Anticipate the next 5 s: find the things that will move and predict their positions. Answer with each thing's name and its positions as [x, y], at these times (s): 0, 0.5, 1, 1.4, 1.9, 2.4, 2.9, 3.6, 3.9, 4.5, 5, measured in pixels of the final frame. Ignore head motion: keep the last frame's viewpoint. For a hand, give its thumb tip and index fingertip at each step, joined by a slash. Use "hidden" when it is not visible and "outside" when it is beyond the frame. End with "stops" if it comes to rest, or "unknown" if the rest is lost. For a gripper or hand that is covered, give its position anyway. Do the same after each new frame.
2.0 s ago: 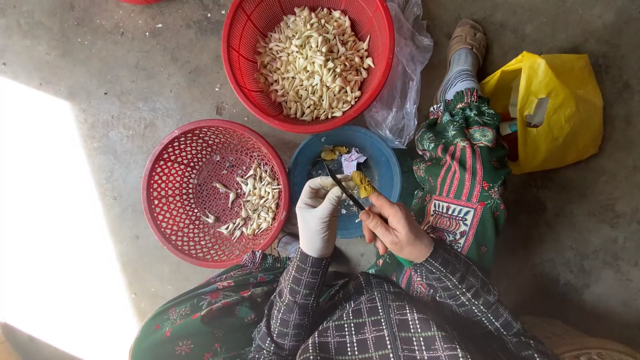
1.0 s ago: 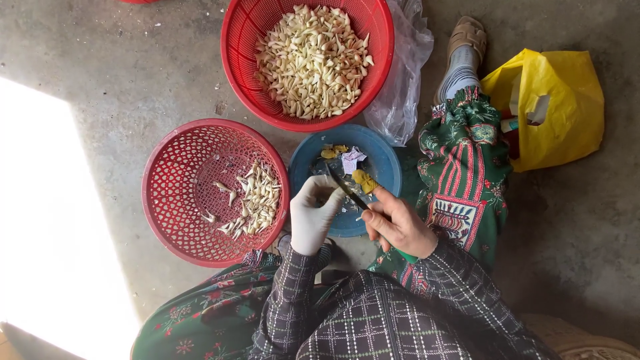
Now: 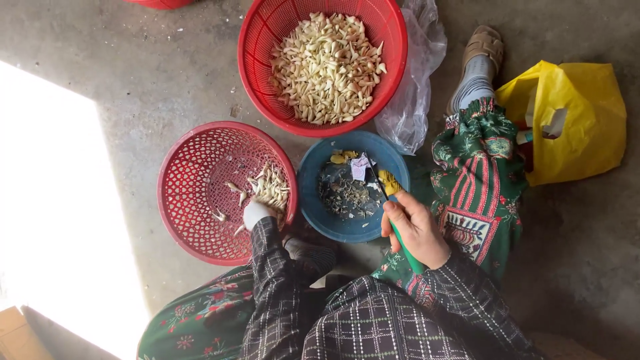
green-handled knife: [390, 207] [380, 208] [371, 224] [379, 220] [372, 227] [375, 229] [377, 229] [380, 218] [378, 226] stops
garlic clove: hidden [241, 185] [337, 194] [349, 197] [350, 198] [347, 197] [348, 200] [354, 195] [353, 196] [353, 205] [345, 188]
left hand: [265, 208]/[260, 205] [251, 186]/[246, 185] [348, 202]/[339, 183] [352, 204]/[348, 186] [353, 206]/[349, 195] [353, 210]/[347, 198] [358, 214]/[348, 203] [350, 199]/[350, 183] [352, 207]/[346, 192] [360, 213]/[354, 202] [344, 192]/[338, 179]
right hand: [390, 207]/[382, 190] [379, 210]/[375, 192] [373, 226]/[360, 195] [379, 224]/[369, 190] [372, 231]/[361, 213] [371, 234]/[359, 210] [374, 232]/[362, 208] [384, 218]/[370, 202] [376, 229]/[365, 203] [377, 225]/[368, 212] [380, 222]/[369, 193]

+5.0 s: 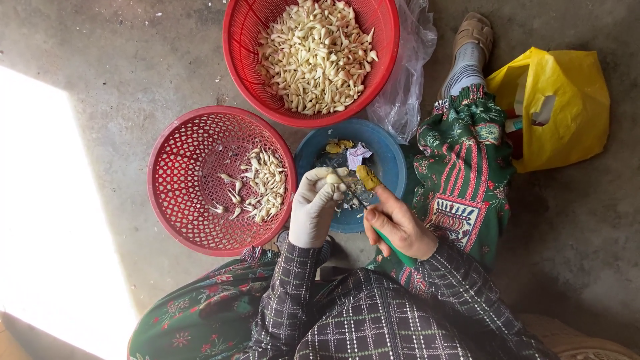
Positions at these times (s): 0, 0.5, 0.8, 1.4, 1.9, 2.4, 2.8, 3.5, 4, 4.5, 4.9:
green-handled knife: [368, 213] [370, 205] [370, 203] [362, 210] [366, 208] [362, 205] [391, 204] [367, 207] [367, 208] [367, 209] [371, 206]
garlic clove: [334, 179] [345, 185] [355, 194] [351, 180] [355, 180] [342, 189] [346, 178] [348, 178] [347, 178] [344, 183] [347, 187]
left hand: [333, 183]/[327, 170] [347, 194]/[342, 178] [355, 198]/[349, 185] [346, 189]/[342, 172] [339, 184]/[346, 172] [336, 187]/[337, 180] [325, 181]/[333, 171] [343, 186]/[337, 175] [338, 185]/[337, 177] [342, 188]/[335, 178] [343, 185]/[339, 175]
right hand: [371, 213]/[358, 184] [375, 207]/[363, 183] [369, 206]/[358, 195] [364, 215]/[358, 187] [367, 212]/[365, 181] [362, 210]/[356, 200] [388, 193]/[376, 184] [369, 213]/[360, 192] [369, 212]/[361, 187] [367, 213]/[359, 195] [374, 206]/[360, 196]

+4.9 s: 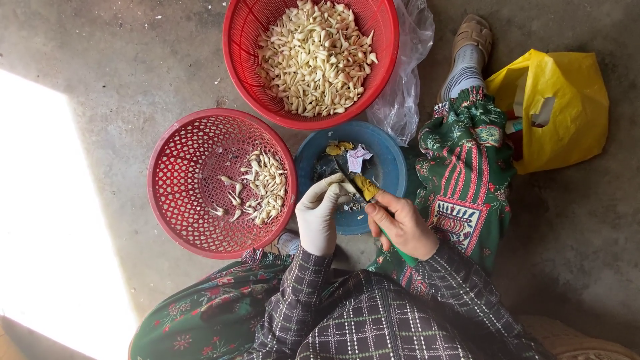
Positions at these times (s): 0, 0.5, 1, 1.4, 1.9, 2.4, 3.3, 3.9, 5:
green-handled knife: [370, 206] [384, 208] [365, 211] [396, 206] [369, 206] [366, 218] [357, 244] [361, 244] [360, 239]
left hand: [342, 185]/[338, 175] [342, 184]/[333, 159] [341, 192]/[338, 190] [368, 189]/[363, 192] [251, 201]/[243, 195] [281, 169]/[270, 167] [333, 224]/[329, 215] [332, 227]/[328, 220] [338, 224]/[328, 213]
right hand: [372, 206]/[359, 196] [382, 197]/[371, 184] [363, 214]/[361, 192] [392, 186]/[392, 164] [369, 209]/[362, 191] [364, 218]/[356, 215] [355, 247]/[340, 224] [356, 248]/[344, 232] [359, 242]/[347, 223]

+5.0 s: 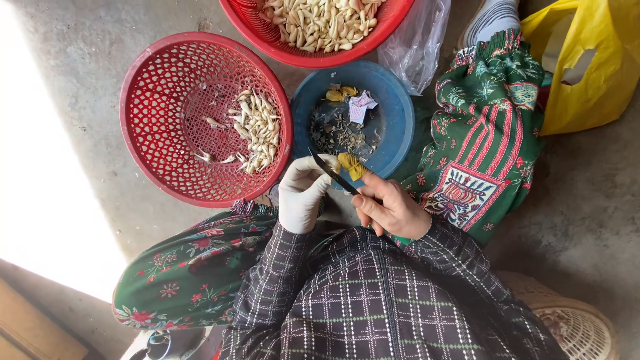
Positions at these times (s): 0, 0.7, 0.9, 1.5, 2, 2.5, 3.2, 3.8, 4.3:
green-handled knife: [358, 195] [362, 187] [367, 180] [361, 193] [361, 191] [357, 194] [360, 189] [370, 192] [367, 191]
left hand: [334, 177]/[323, 164] [334, 177]/[322, 167] [337, 176]/[327, 164] [332, 174]/[323, 160] [332, 173]/[326, 157] [320, 168]/[326, 156] [333, 173]/[328, 162] [337, 177]/[329, 162] [346, 179]/[329, 171]
right hand: [357, 198]/[344, 176] [359, 192]/[353, 179] [367, 182]/[356, 166] [359, 197]/[352, 183] [360, 191]/[351, 159] [352, 197]/[347, 178] [362, 188]/[347, 174] [372, 181]/[359, 158] [368, 182]/[351, 160]

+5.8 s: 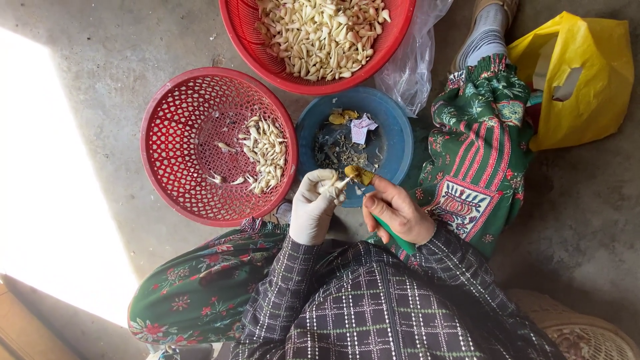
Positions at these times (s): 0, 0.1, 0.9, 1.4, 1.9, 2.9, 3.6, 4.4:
green-handled knife: [369, 207] [366, 204] [362, 202] [366, 197] [399, 187] [367, 196] stops
left hand: [338, 188]/[329, 175] [339, 189]/[330, 176] [330, 183]/[329, 177] [342, 188]/[333, 181] [309, 71]/[301, 57] [348, 183]/[341, 170] stops
right hand: [370, 199]/[354, 178] [365, 201]/[352, 176] [363, 204]/[351, 181] [365, 198]/[356, 171] [400, 172]/[396, 148] [366, 194]/[354, 166] [369, 198]/[356, 171] [365, 200]/[355, 169]

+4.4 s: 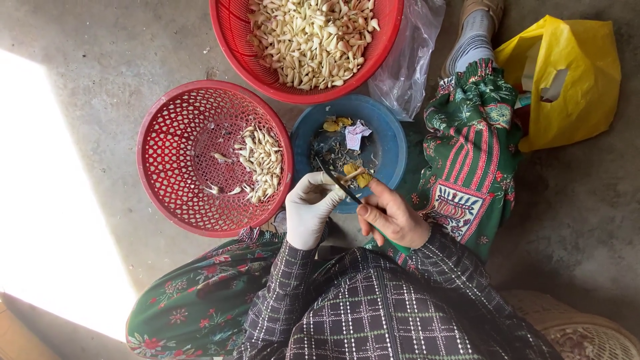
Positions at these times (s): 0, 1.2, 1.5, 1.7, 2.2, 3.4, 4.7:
left hand: [347, 193]/[334, 180] [352, 194]/[339, 182] [348, 192]/[335, 178] [346, 193]/[343, 184] [341, 182]/[336, 169] [344, 180]/[339, 167] [341, 183]/[336, 173]

